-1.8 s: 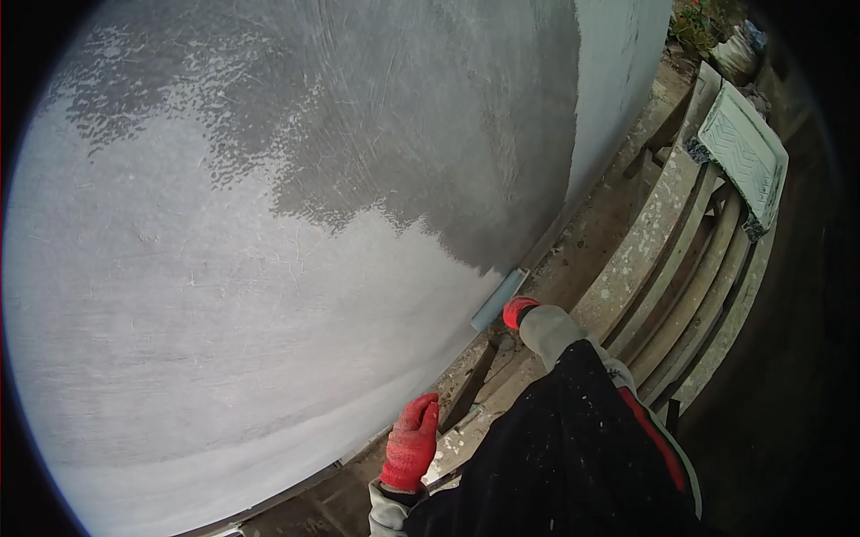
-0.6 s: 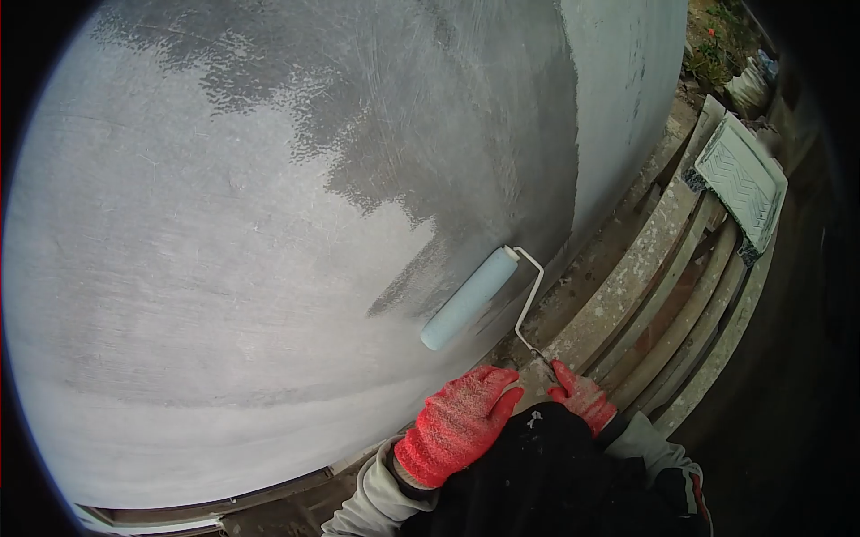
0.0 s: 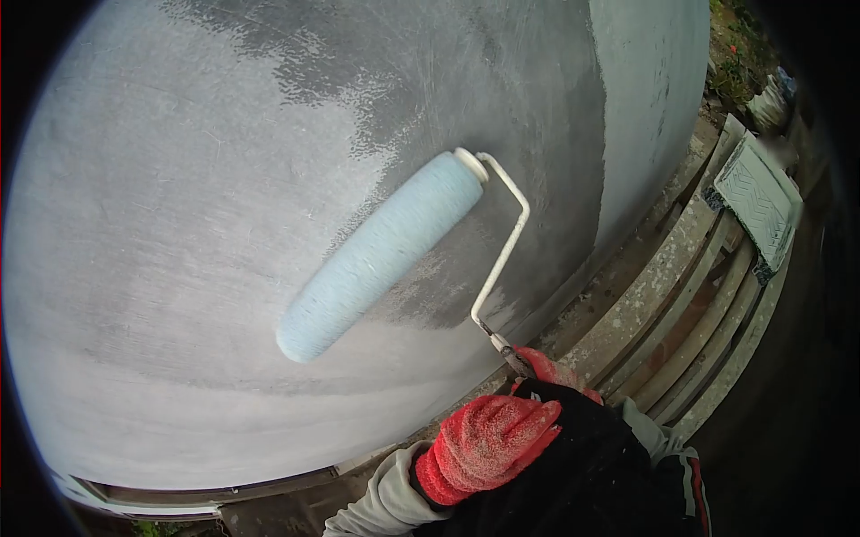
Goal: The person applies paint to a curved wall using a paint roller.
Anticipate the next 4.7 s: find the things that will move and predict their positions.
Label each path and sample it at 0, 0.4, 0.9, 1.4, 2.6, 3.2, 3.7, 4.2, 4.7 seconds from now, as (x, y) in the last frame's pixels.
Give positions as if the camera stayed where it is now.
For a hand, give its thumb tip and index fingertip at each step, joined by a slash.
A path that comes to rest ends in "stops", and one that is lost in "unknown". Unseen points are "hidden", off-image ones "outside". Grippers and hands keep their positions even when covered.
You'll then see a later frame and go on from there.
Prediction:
light blue paint roller: (386, 252) (457, 310) (390, 224) (431, 266) (419, 207) (327, 129) (491, 312) (430, 272) (498, 322)
left hand: (547, 431)/(559, 404) (554, 443)/(569, 414) (554, 435)/(563, 409) (568, 420)/(574, 386) (546, 443)/(548, 417) (548, 455)/(558, 436) (554, 478)/(571, 453) (556, 456)/(569, 427) (556, 447)/(558, 422)
right hand: (528, 391)/(527, 356) (516, 403)/(517, 385) (501, 361)/(507, 346) (527, 385)/(521, 364) (526, 357)/(530, 327) (505, 336)/(508, 302) (559, 389)/(569, 380) (540, 393)/(547, 375) (551, 387)/(559, 384)

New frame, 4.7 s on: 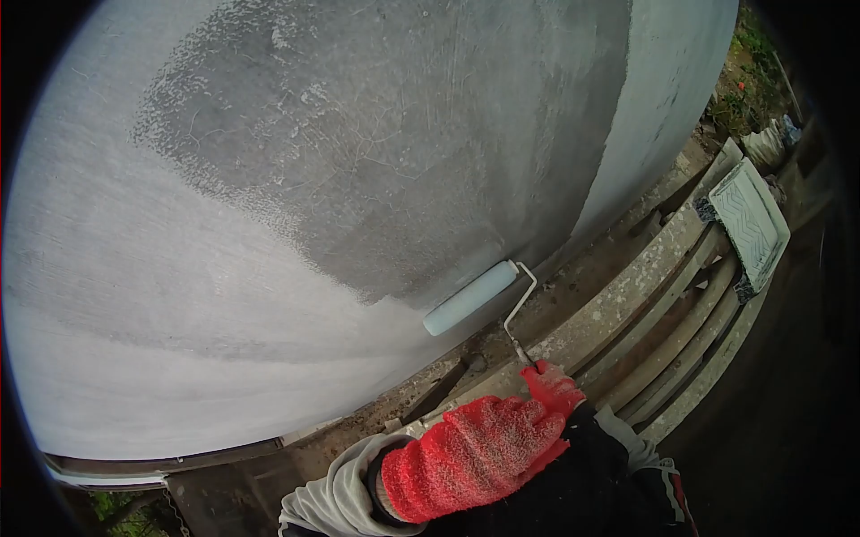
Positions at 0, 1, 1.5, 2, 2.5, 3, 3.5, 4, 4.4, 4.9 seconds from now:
light blue paint roller: (472, 298) (481, 298) (465, 282) (484, 300) (477, 292) (479, 299) (486, 303) (483, 294) (481, 284) (485, 303)
left hand: (554, 449)/(559, 420) (493, 397)/(485, 374) (465, 377)/(462, 353) (464, 375)/(458, 353) (458, 365)/(452, 345) (452, 362)/(445, 350) (452, 359)/(444, 348) (449, 358)/(446, 340) (443, 357)/(436, 346) (435, 365)/(425, 355)
right hand: (524, 376)/(532, 373) (522, 359)/(529, 366) (541, 388)/(543, 378) (512, 356)/(510, 352) (529, 363)/(529, 367) (515, 355)/(513, 351) (500, 345)/(501, 337) (515, 344)/(515, 348) (538, 364)/(536, 369) (511, 348)/(509, 341)

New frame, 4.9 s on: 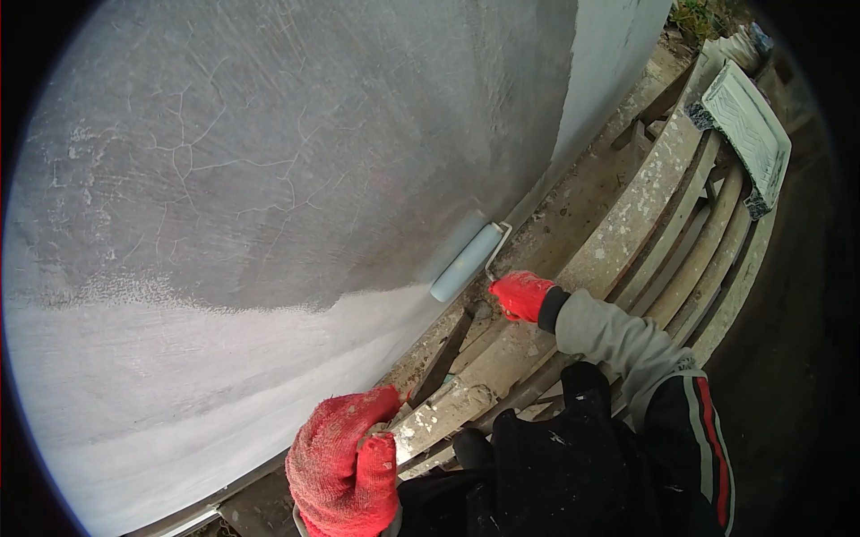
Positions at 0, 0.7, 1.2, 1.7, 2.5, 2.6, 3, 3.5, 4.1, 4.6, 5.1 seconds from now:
light blue paint roller: (468, 262) (481, 246) (482, 247) (476, 249) (471, 256) (470, 258) (485, 251) (477, 247) (487, 249) (492, 237) (491, 236)
right hand: (508, 308)/(504, 300) (520, 287)/(519, 281) (508, 281)/(510, 277) (513, 295)/(514, 291) (498, 294)/(499, 288) (499, 289)/(503, 286) (508, 283)/(516, 281) (507, 278)/(512, 276) (517, 277)/(520, 277) (506, 260)/(518, 264) (496, 257)/(506, 261)

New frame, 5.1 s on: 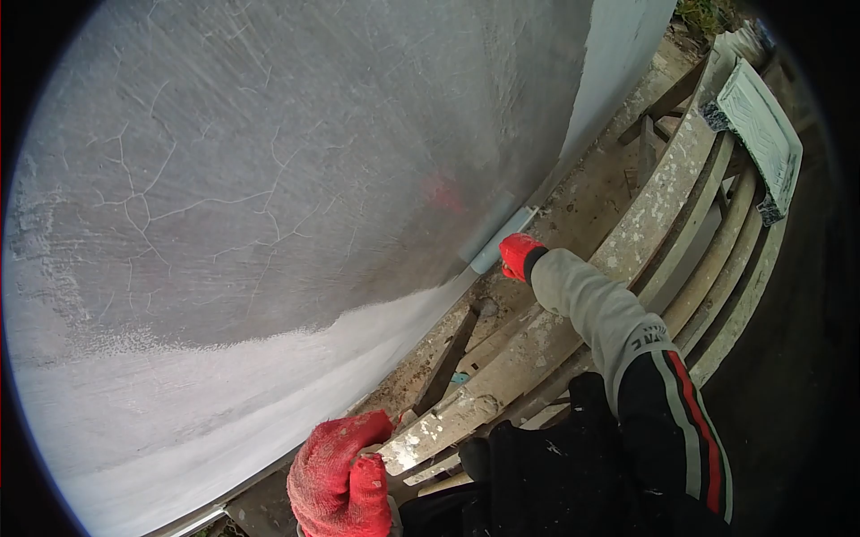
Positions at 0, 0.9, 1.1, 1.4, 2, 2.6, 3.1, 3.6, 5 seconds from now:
light blue paint roller: (499, 240) (507, 227) (508, 230) (488, 251) (494, 244) (489, 243) (485, 256) (479, 263) (498, 271)
left hand: (380, 450)/(376, 417) (380, 429)/(378, 399) (395, 428)/(392, 397) (382, 446)/(379, 413) (378, 454)/(375, 418) (363, 448)/(362, 417) unknown
right hand: (503, 262)/(514, 266) (522, 243)/(538, 254) (530, 260)/(541, 264) (513, 284)/(520, 282) (507, 276)/(512, 273) (512, 258)/(522, 269) (499, 278)/(506, 278) (484, 261)/(489, 266) (517, 290)/(517, 289)

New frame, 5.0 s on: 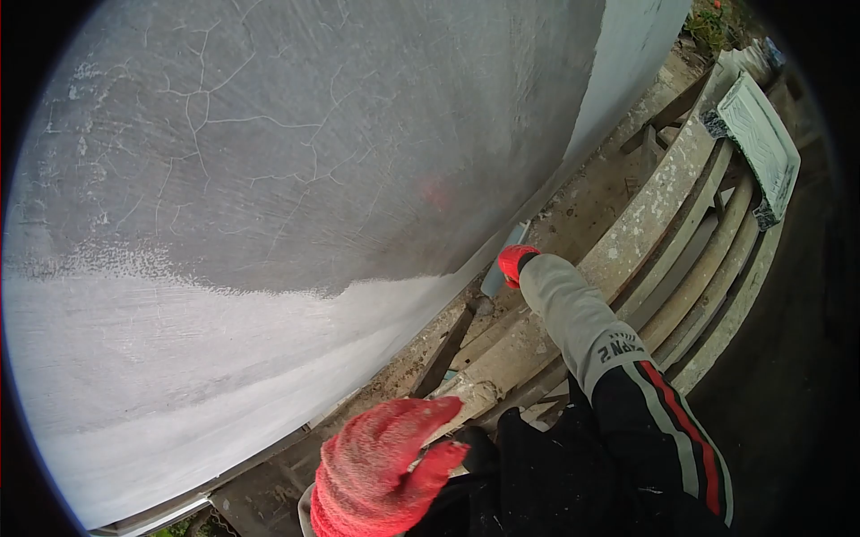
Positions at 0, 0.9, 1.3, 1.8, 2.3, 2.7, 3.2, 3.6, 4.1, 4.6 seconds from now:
light blue paint roller: (501, 260) (493, 248) (490, 248) (447, 237) hidden hidden hidden hidden hidden hidden
left hand: (470, 444)/(453, 408) (515, 505)/(526, 474) (516, 512)/(530, 479) unknown
right hand: (519, 280)/(519, 279) (494, 254)/(505, 265) (493, 264)/(504, 269) (534, 343)/(520, 323) unknown

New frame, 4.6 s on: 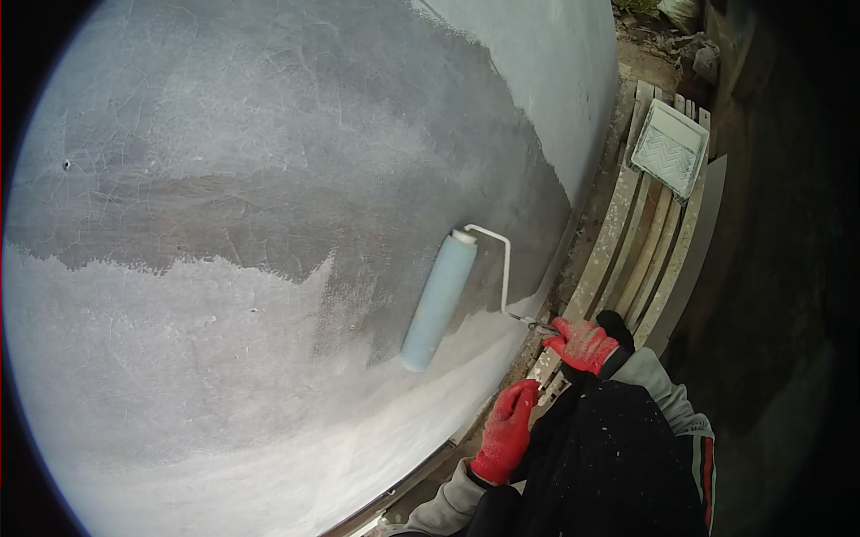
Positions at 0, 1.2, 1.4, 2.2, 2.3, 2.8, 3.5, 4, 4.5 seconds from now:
light blue paint roller: (439, 301) (499, 280) (467, 289) (483, 285) (500, 277) (457, 289) (407, 308) (178, 290) (199, 307)
left hand: (528, 395)/(532, 383) (528, 406)/(533, 397) (533, 398)/(539, 390) (536, 390)/(540, 382) (534, 390)/(539, 382) (525, 395)/(529, 383) (494, 427)/(487, 405) (429, 455)/(422, 421) (412, 431)/(410, 383)
right hand: (546, 342)/(557, 331) (573, 318)/(582, 317) (566, 334)/(578, 327) (569, 326)/(580, 321) (572, 319)/(583, 316) (562, 341)/(573, 333) (525, 377)/(539, 365) (392, 418)/(419, 395) (408, 450)/(434, 442)

